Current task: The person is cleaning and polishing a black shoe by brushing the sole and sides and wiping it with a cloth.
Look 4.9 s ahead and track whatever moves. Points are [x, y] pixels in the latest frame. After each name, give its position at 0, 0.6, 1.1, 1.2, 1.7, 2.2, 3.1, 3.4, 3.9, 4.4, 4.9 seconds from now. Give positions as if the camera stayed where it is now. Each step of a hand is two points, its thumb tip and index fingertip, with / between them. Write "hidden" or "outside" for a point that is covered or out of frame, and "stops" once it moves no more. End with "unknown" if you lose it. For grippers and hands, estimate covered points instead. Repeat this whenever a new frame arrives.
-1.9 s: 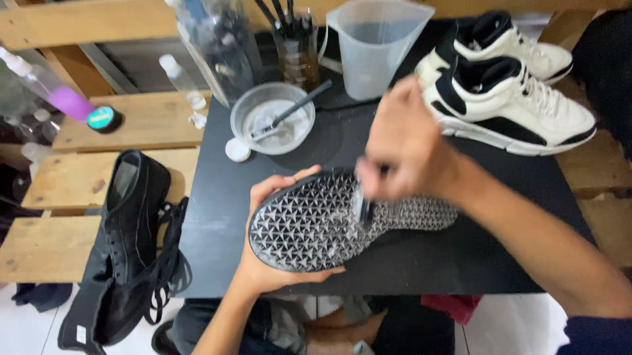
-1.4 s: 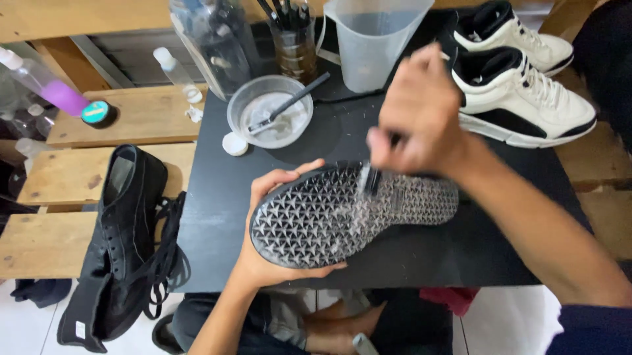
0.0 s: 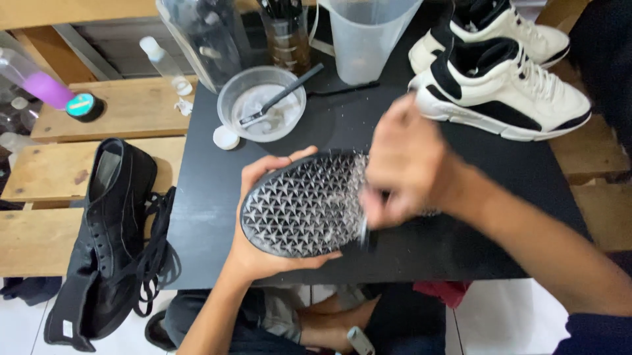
black shoe with patterned sole: [341, 199] [341, 209] [345, 212] [343, 212] [339, 211] [346, 215] [335, 210] [326, 213] [321, 213] [339, 215] [338, 219]
black cleaning brush: [382, 195] [374, 194] [386, 172] [380, 183] [373, 197] [378, 182] [368, 219] [357, 223] [352, 221] [366, 155] [357, 163]
left hand: [330, 259]/[284, 163] [334, 266]/[289, 173] [334, 271]/[293, 182] [334, 271]/[294, 181] [331, 272]/[289, 181] [334, 276]/[292, 184] [334, 268]/[295, 176] [328, 274]/[296, 179] [331, 272]/[296, 176] [333, 270]/[293, 178] [333, 275]/[295, 183]
right hand: [366, 184]/[387, 183] [347, 193]/[377, 190] [364, 168]/[393, 160] [350, 188]/[388, 169] [349, 189]/[382, 188] [364, 196]/[384, 164] [341, 211]/[368, 209] [332, 211]/[355, 205] [337, 235]/[339, 147] [334, 149]/[369, 135] [339, 152]/[358, 143]

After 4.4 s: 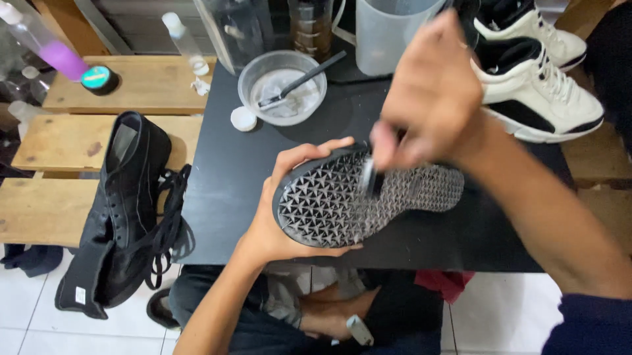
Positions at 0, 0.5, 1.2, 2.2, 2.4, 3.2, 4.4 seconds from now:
black shoe with patterned sole: [363, 194] [364, 198] [324, 200] [369, 210] [331, 203] [325, 207] [307, 213]
black cleaning brush: [397, 136] [386, 144] [356, 206] [376, 173] [367, 210] [360, 211] [339, 196]
left hand: [353, 247]/[323, 154] [353, 252]/[325, 159] [344, 254]/[321, 155] [358, 252]/[336, 161] [352, 250]/[331, 158] [344, 250]/[325, 161] [339, 246]/[326, 174]
right hand: [367, 127]/[400, 117] [369, 133]/[390, 124] [327, 213]/[349, 182] [331, 167]/[362, 153] [341, 195]/[365, 194] [321, 206]/[349, 179] [308, 228]/[328, 225]

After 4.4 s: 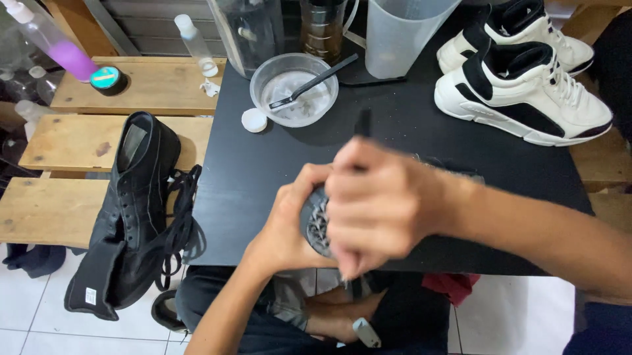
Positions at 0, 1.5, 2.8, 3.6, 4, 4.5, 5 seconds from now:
black shoe with patterned sole: [320, 217] [378, 218] [384, 207] [409, 188] [419, 209] [413, 212] [421, 229]
black cleaning brush: [358, 202] [348, 179] [315, 80] stops
red cloth: [451, 286] [451, 286] [451, 286] [451, 286] [468, 275] [496, 310] [462, 274]
left hand: [351, 251]/[339, 178] [363, 257]/[336, 179] [366, 271]/[336, 187] [390, 244]/[348, 156] [404, 260]/[358, 172] [398, 253]/[352, 183] [407, 265]/[363, 201]
right hand: [325, 234]/[346, 231] [319, 152]/[351, 155] [306, 63]/[332, 44] [498, 313]/[495, 323] [456, 268]/[451, 273] [514, 297]/[509, 293] unknown

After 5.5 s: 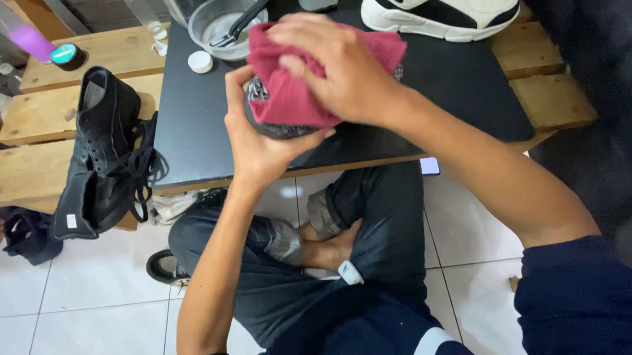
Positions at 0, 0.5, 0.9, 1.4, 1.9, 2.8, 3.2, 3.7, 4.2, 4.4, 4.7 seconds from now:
black shoe with patterned sole: [296, 128] [284, 103] [271, 95] [262, 83] [268, 95] [266, 71] [275, 75] [279, 72] [280, 74] stops
red cloth: [311, 77] [329, 66] [322, 65] [315, 63] [314, 70] [305, 61] [321, 61] [326, 63] [334, 58] [332, 61] [338, 71]
left hand: [325, 129]/[261, 68] [327, 131]/[265, 58] [316, 123]/[256, 52] [304, 116]/[254, 52] [304, 114]/[259, 51] [300, 111]/[256, 52] [300, 111]/[246, 51] [290, 119]/[236, 60] [292, 123]/[228, 63] [294, 123]/[233, 67] [295, 127]/[233, 68]
right hand: [285, 67]/[272, 41] [311, 47]/[291, 27] [285, 49]/[282, 28] [283, 44]/[279, 28] [281, 63]/[272, 50] [280, 78]/[274, 69] [312, 83]/[313, 75] [295, 115]/[288, 116] [312, 109]/[303, 100] [300, 115]/[291, 110] [311, 106]/[302, 98]

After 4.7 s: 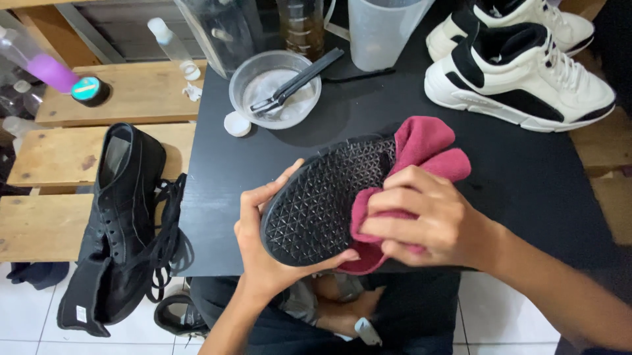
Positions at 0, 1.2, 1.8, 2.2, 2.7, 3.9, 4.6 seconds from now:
black shoe with patterned sole: [338, 195] [339, 202] [350, 183] [345, 213] [355, 187] [348, 220] [345, 216]
red cloth: [403, 187] [388, 222] [368, 218] [373, 242] [374, 209] [385, 222] [388, 220]
left hand: [349, 254]/[282, 186] [352, 264]/[289, 193] [341, 258]/[311, 200] [355, 271]/[314, 205] [357, 275]/[319, 206] [355, 273]/[299, 218] [351, 275]/[286, 222]
right hand: [374, 241]/[363, 231] [367, 222]/[368, 212] [303, 266]/[300, 262] [324, 235]/[325, 228] [317, 270]/[319, 268] [366, 193]/[362, 178] [367, 206]/[365, 189]

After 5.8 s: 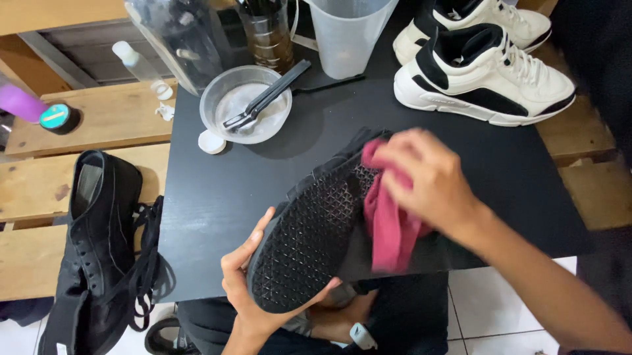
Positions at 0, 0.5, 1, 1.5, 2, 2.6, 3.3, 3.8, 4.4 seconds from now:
black shoe with patterned sole: [321, 222] [322, 218] [316, 219] [309, 214] [311, 215] [309, 212] [306, 210] [313, 215] [313, 212]
red cloth: [393, 212] [408, 181] [408, 187] [399, 184] [390, 183] [380, 209] [392, 194] [382, 217] [382, 232]
left hand: [327, 284]/[256, 238] [328, 286]/[255, 239] [325, 281]/[252, 233] [325, 279]/[248, 229] [326, 280]/[248, 233] [325, 279]/[248, 232] [323, 272]/[246, 229] [327, 276]/[249, 237] [327, 276]/[248, 233]
right hand: [391, 171]/[378, 157] [405, 134]/[394, 120] [399, 160]/[387, 129] [393, 163]/[377, 122] [392, 162]/[379, 130] [384, 178]/[377, 149] [384, 170]/[371, 142] [391, 178]/[393, 161] [380, 175]/[377, 154]

